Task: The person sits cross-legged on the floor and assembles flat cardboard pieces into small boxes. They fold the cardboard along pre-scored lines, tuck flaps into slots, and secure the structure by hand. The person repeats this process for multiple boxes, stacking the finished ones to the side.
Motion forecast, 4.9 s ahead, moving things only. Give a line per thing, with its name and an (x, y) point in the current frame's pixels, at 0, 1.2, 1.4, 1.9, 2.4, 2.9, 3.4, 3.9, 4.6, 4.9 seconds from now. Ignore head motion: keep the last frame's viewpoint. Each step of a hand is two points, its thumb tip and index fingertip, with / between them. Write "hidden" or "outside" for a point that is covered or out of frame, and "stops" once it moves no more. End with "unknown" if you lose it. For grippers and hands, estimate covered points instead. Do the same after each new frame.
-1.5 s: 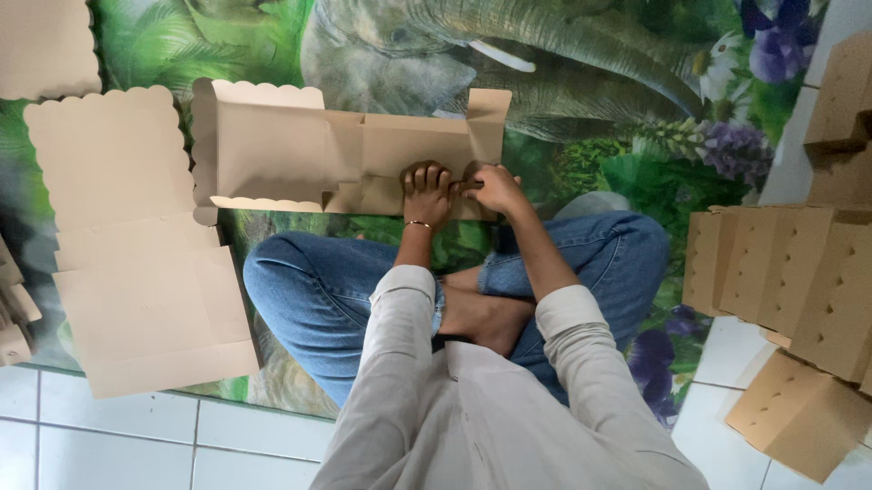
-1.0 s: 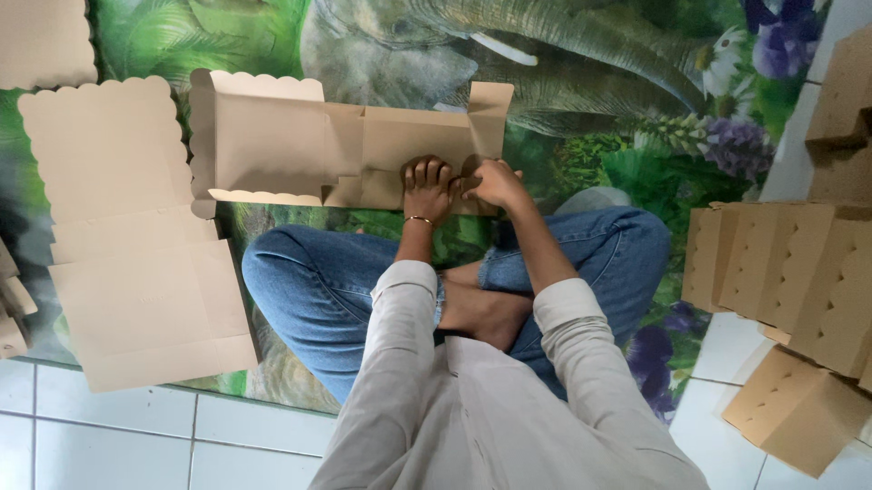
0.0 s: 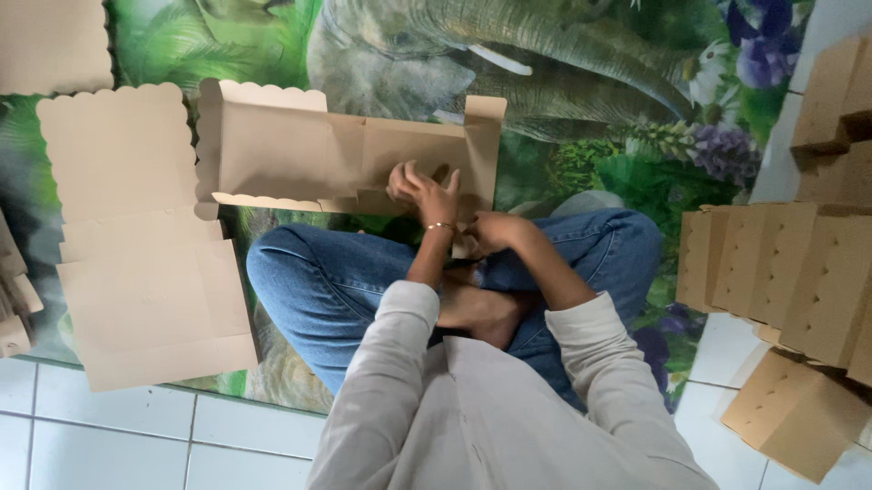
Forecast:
brown cardboard box with scalloped lid: (349, 152) (437, 79) (438, 85) (437, 84) (436, 74) (436, 70) (431, 99) (435, 122) (431, 117) (429, 118)
left hand: (453, 175)/(415, 171) (396, 199)/(381, 182) (401, 202)/(391, 195) (403, 205)/(408, 200) (395, 200)/(390, 169) (414, 173)/(408, 179) (394, 194)/(387, 191) (378, 204)/(374, 179) (476, 221)/(473, 219) (474, 219)/(473, 215)
right hand: (468, 257)/(467, 232) (495, 187)/(498, 180) (501, 217)/(503, 168) (511, 218)/(506, 179) (514, 182)/(527, 151) (498, 160)/(506, 170) (502, 187)/(508, 201) (465, 209)/(486, 227) (484, 214)/(491, 221) (481, 214)/(488, 221)

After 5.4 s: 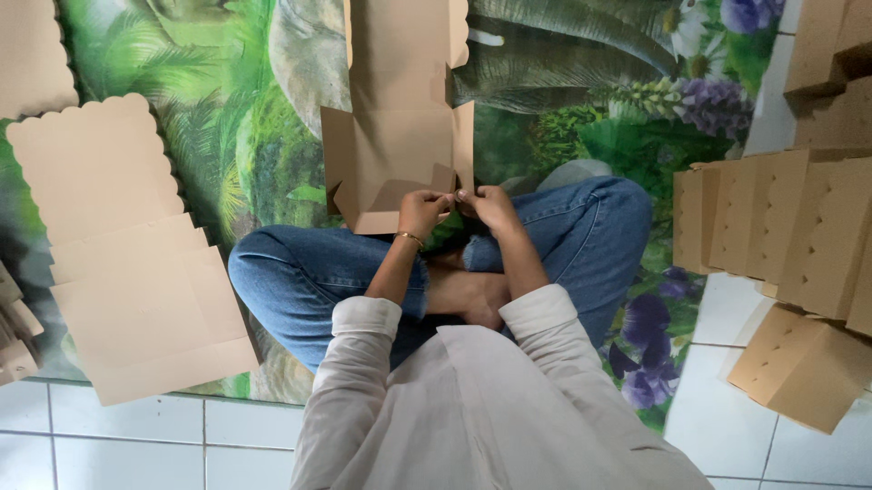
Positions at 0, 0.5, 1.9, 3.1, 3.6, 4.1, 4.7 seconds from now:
brown cardboard box with scalloped lid: (402, 98) (401, 97) (399, 99) (402, 99) (404, 99) (407, 107) (421, 98)
left hand: (451, 196)/(449, 196) (452, 197)/(446, 196) (450, 194)/(448, 189) (462, 195)/(462, 191) (468, 193)/(468, 186) (346, 201)/(328, 186) (389, 205)/(385, 205)
right hand: (457, 193)/(460, 199) (453, 193)/(460, 203) (451, 192)/(454, 195) (466, 192)/(470, 189) (469, 187)/(478, 191) (454, 197)/(477, 176) (402, 215)/(407, 215)

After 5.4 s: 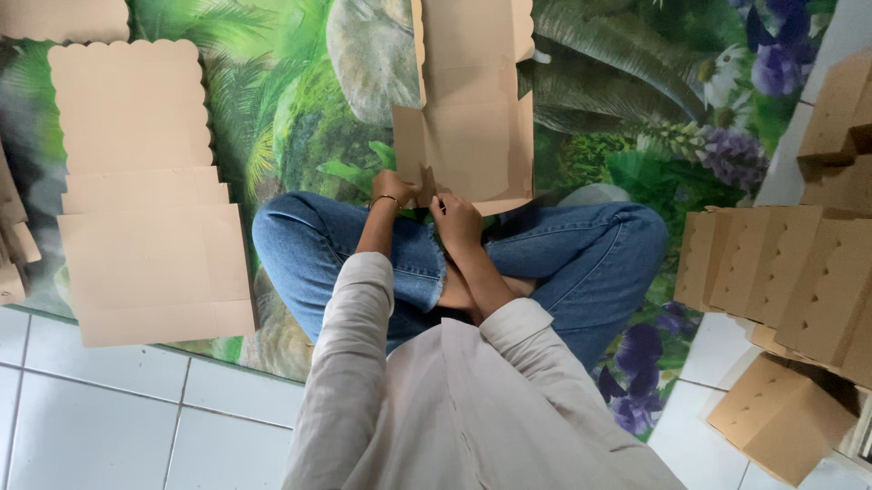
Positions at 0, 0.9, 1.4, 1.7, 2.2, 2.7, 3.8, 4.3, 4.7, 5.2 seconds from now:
left hand: (420, 189)/(404, 184) (414, 190)/(406, 190) (422, 193)/(415, 192) (424, 193)/(423, 192) (440, 192)/(437, 195) (433, 192)/(416, 186) (430, 208)/(423, 195) (427, 215)/(425, 215) (431, 206)/(427, 206) (439, 201)/(429, 203)
right hand: (436, 197)/(438, 200) (434, 201)/(436, 202) (443, 191)/(448, 190) (442, 189)/(448, 190) (443, 192)/(448, 189) (442, 193)/(444, 191) (453, 186)/(449, 181) (453, 187)/(450, 181) (454, 186)/(451, 181) (446, 192)/(441, 185)

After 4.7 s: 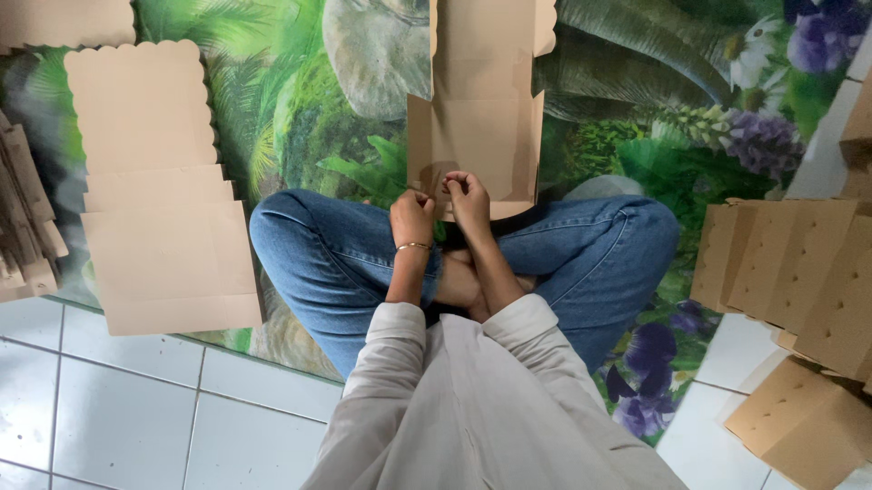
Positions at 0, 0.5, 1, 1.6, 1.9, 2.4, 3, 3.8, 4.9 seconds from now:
left hand: (429, 201)/(425, 201) (437, 197)/(428, 199) (437, 196)/(427, 203) (414, 183)/(410, 178) (429, 185)/(426, 189) (444, 188)/(436, 197) (442, 190)/(433, 193) (441, 186)/(437, 191) (437, 187)/(433, 185)
right hand: (451, 182)/(448, 176) (443, 188)/(439, 180) (444, 188)/(439, 180) (436, 194)/(440, 188) (448, 190)/(454, 187) (447, 190)/(446, 196) (441, 193)/(445, 187) stops

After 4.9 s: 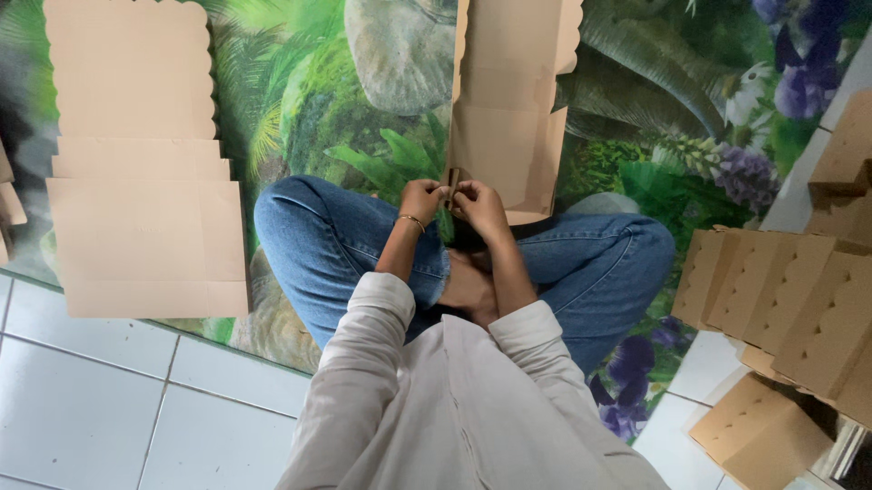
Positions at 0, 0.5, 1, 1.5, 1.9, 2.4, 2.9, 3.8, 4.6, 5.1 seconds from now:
brown cardboard box with scalloped lid: (507, 95) (509, 95) (507, 93) (504, 101) (504, 96) (509, 92) (501, 122) (499, 113) (474, 114) (476, 110)
left hand: (447, 189)/(442, 186) (451, 189)/(448, 190) (448, 182)/(440, 166) (443, 186)/(437, 162) (439, 196)/(430, 179) (462, 78)/(452, 77) (440, 142)/(438, 144) (441, 104)/(441, 116) (417, 93)/(402, 88) (517, 148)/(508, 142)
right hand: (456, 194)/(456, 187) (456, 191)/(457, 185) (447, 192)/(447, 186) (440, 195)/(440, 189) (473, 175)/(472, 170) (556, 90)/(557, 95) (541, 140)/(550, 142) (529, 101)/(547, 113) (503, 95)/(524, 119) (518, 117)/(509, 136)

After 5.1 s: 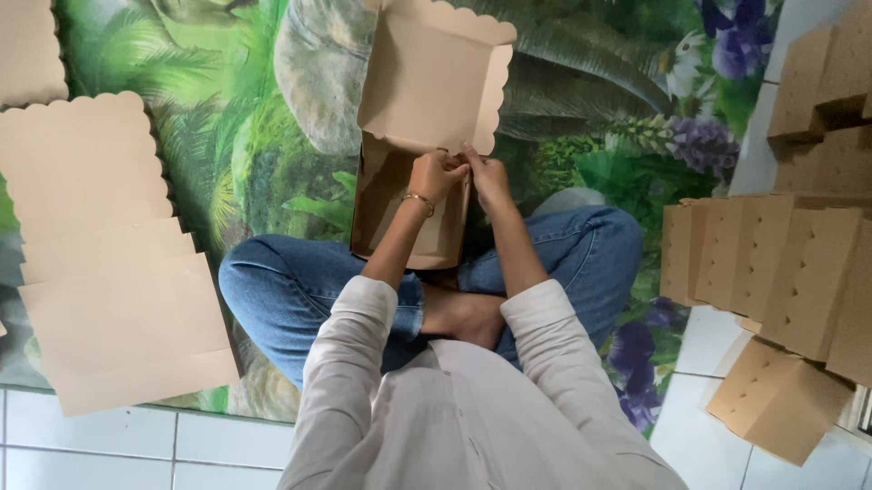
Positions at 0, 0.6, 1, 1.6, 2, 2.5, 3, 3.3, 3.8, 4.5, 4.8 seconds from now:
right hand: (461, 142)/(458, 160) (474, 176)/(475, 179) (463, 172)/(470, 178) (462, 171)/(470, 181) (464, 169)/(468, 178) (463, 167)/(467, 168) (462, 175)/(466, 174) (466, 172)/(468, 173) (466, 171)/(469, 167) (470, 175)/(473, 177) (476, 174)/(477, 174)

